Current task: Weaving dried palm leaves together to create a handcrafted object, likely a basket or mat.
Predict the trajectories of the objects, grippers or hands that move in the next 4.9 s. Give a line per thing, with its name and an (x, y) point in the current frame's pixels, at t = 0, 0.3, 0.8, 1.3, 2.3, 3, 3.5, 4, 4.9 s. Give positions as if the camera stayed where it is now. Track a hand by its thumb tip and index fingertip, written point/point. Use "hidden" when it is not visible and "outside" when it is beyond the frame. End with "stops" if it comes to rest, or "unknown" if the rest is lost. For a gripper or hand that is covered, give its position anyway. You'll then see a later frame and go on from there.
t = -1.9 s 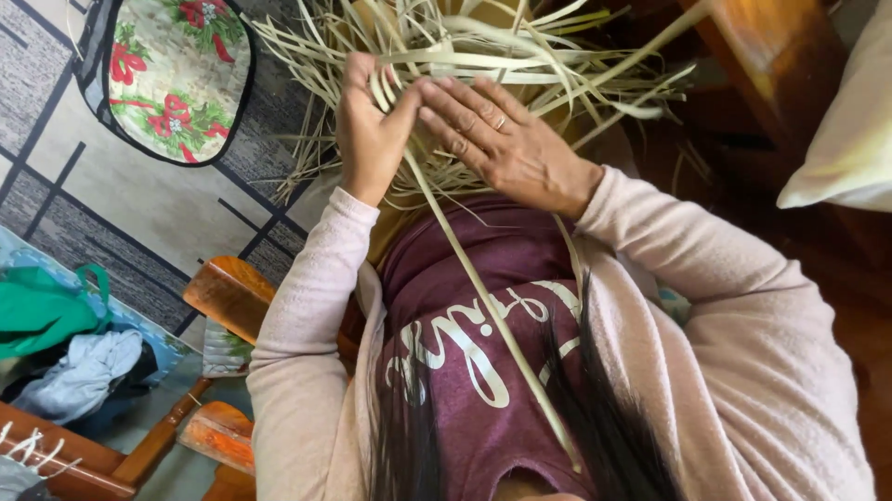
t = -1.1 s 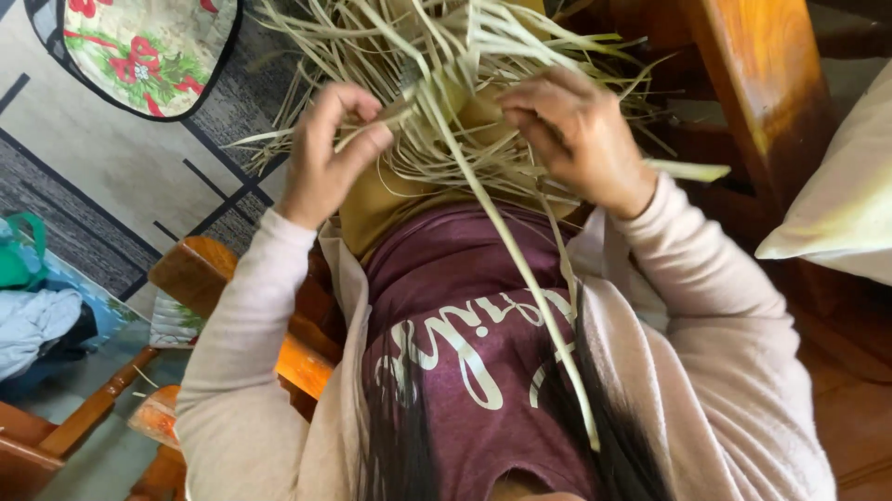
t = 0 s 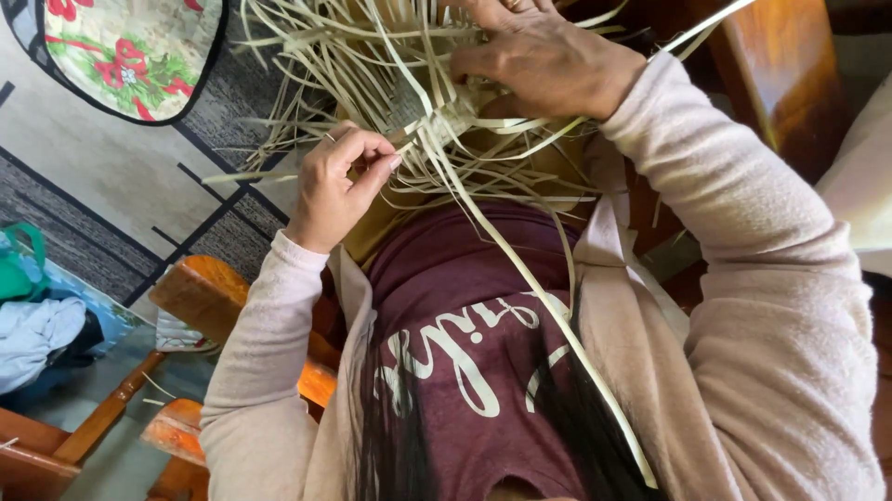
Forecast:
partly woven palm leaf basket: (425, 90) (433, 95) (435, 103) (431, 104) (460, 81) (472, 83) (472, 66) (452, 119) (435, 92)
left hand: (396, 155)/(387, 157) (402, 158)/(396, 156) (399, 155)/(397, 151) (399, 157)/(395, 154) (475, 116)/(462, 117) (476, 122)/(441, 104) (455, 122)/(440, 102) (415, 123)/(408, 99) (423, 132)/(407, 142)
right hand: (502, 73)/(461, 77) (495, 136)/(457, 126) (478, 162)/(466, 134) (478, 142)/(465, 139) (494, 197)/(459, 165) (499, 111)/(507, 110) (416, 195)/(375, 216) (471, 113)/(340, 121) (450, 165)/(438, 146)

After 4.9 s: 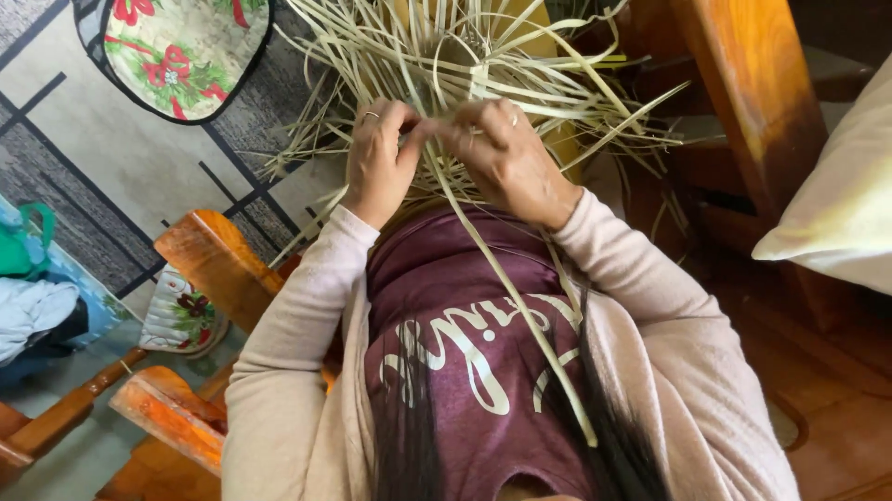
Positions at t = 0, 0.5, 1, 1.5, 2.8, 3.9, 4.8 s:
partly woven palm leaf basket: (443, 81) (433, 87) (431, 92) (418, 88) (430, 102) (440, 91) (447, 88)
left hand: (428, 120)/(413, 128) (418, 138)/(412, 138) (417, 142)/(422, 145) (427, 144)/(426, 142) (435, 157)/(436, 152) (438, 147)/(441, 145) (437, 147)/(444, 137)
right hand: (450, 151)/(440, 128) (507, 200)/(500, 200) (496, 141)/(487, 131) (434, 139)/(428, 139) (447, 178)/(439, 172) (449, 173)/(451, 169) (449, 139)/(459, 125)

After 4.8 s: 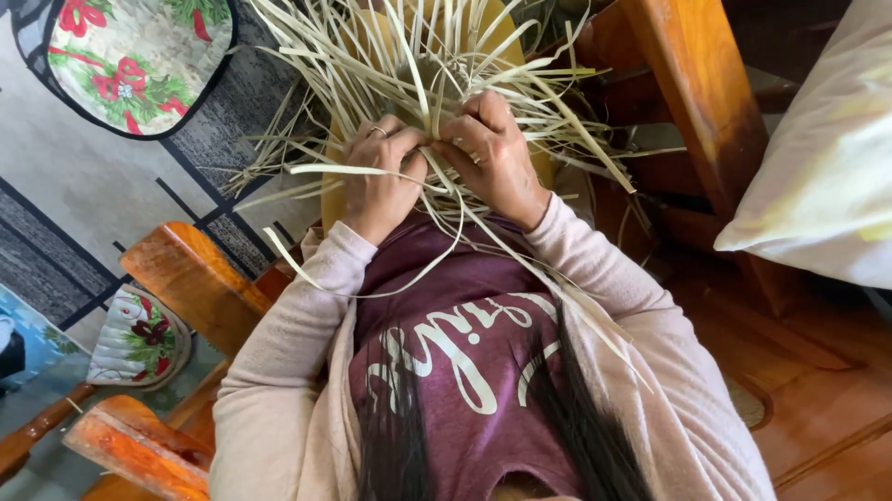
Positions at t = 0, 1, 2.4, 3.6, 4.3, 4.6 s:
left hand: (421, 152)/(427, 143) (435, 140)/(428, 147) (441, 145)/(434, 133) (442, 123)/(430, 146) (454, 130)/(437, 149) (451, 125)/(438, 133)
right hand: (433, 143)/(444, 129) (448, 173)/(440, 166) (448, 131)/(449, 125) (408, 208)/(425, 139) (624, 56)/(675, 25) (699, 25)/(829, 21)

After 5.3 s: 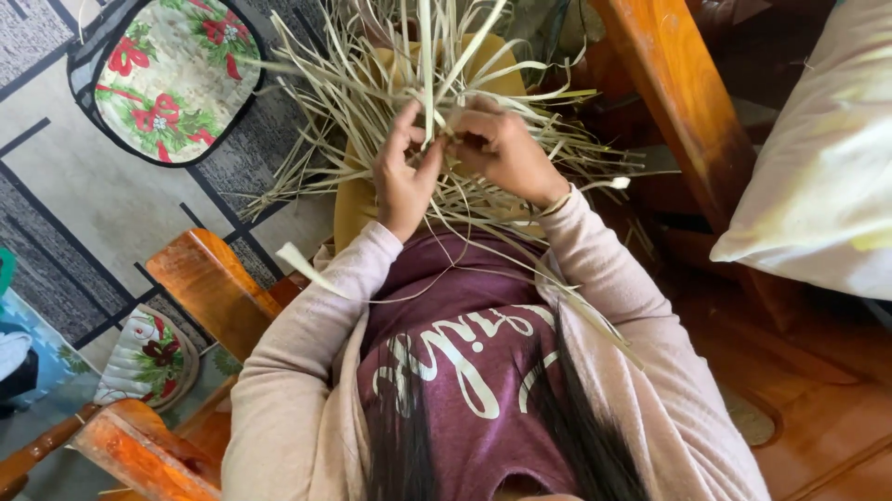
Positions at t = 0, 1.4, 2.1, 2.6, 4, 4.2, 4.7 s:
partly woven palm leaf basket: (429, 100) (428, 107) (426, 121) (435, 123) (446, 121) (444, 125) (412, 103)
left hand: (443, 141)/(427, 108) (415, 137)/(407, 133) (410, 155)/(414, 154) (417, 161)/(418, 156) (449, 176)/(448, 176) (451, 187)/(448, 183) (442, 178)/(439, 179)
right hand: (453, 149)/(445, 137) (450, 168)/(428, 145) (611, 222)/(550, 221) (480, 165)/(472, 152) (455, 194)/(455, 195) (460, 178)/(456, 186) (441, 153)/(459, 152)

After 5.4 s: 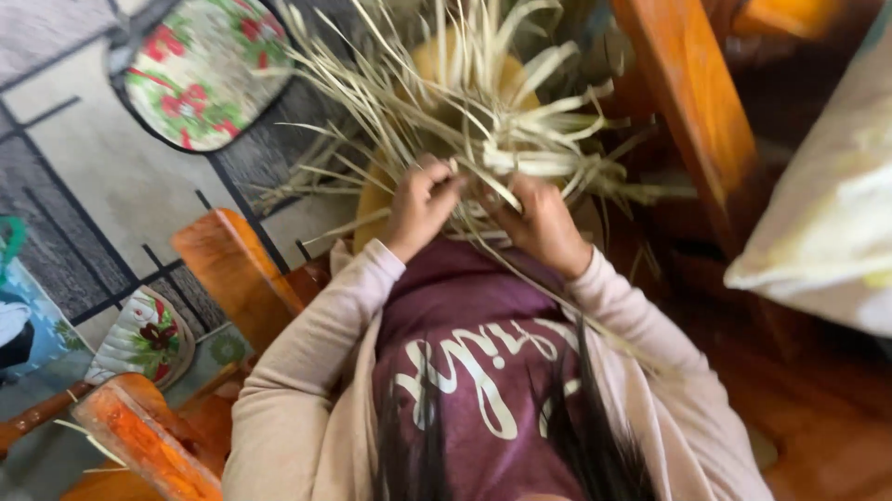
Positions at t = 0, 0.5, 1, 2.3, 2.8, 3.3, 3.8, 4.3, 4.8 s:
left hand: (464, 180)/(456, 190) (474, 186)/(468, 194) (484, 190)/(480, 181) (477, 177)/(474, 187) (484, 172)/(471, 188) (482, 169)/(464, 192) (487, 173)/(470, 182) (470, 156)/(450, 146) (453, 170)/(459, 158)
right hand: (471, 202)/(490, 196) (482, 172)/(481, 178) (489, 151)/(486, 147) (482, 199)/(492, 207) (609, 122)/(624, 120) (498, 225)/(495, 207) (476, 208)/(477, 209) (473, 168)/(469, 154) (462, 177)/(459, 163)

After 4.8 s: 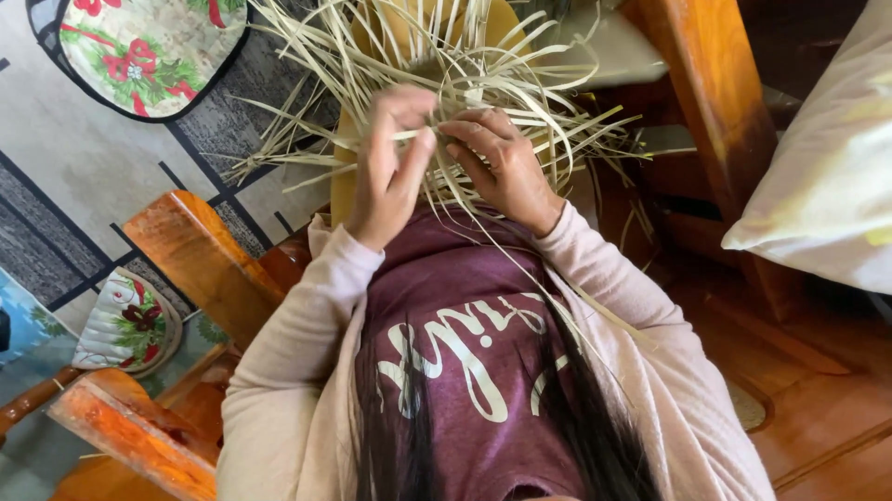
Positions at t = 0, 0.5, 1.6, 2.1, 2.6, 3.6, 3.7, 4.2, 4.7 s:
partly woven palm leaf basket: (439, 95) (442, 103) (452, 106) (457, 120) (450, 118) (444, 115) (446, 115) (446, 111) (433, 102)
left hand: (440, 140)/(445, 126) (434, 160)/(439, 156) (454, 153)/(450, 167) (477, 182)/(457, 187) (458, 159)/(452, 172) (474, 171)/(458, 164) (474, 173)/(466, 167) (463, 155)/(456, 169) (443, 136)/(435, 135)
right hand: (450, 147)/(446, 132) (451, 153)/(449, 137) (460, 193)/(469, 190) (515, 111)/(501, 128) (482, 134)/(499, 144) (469, 131)/(492, 130) (472, 115)/(483, 122) (454, 125)/(457, 105) (459, 177)/(449, 165)

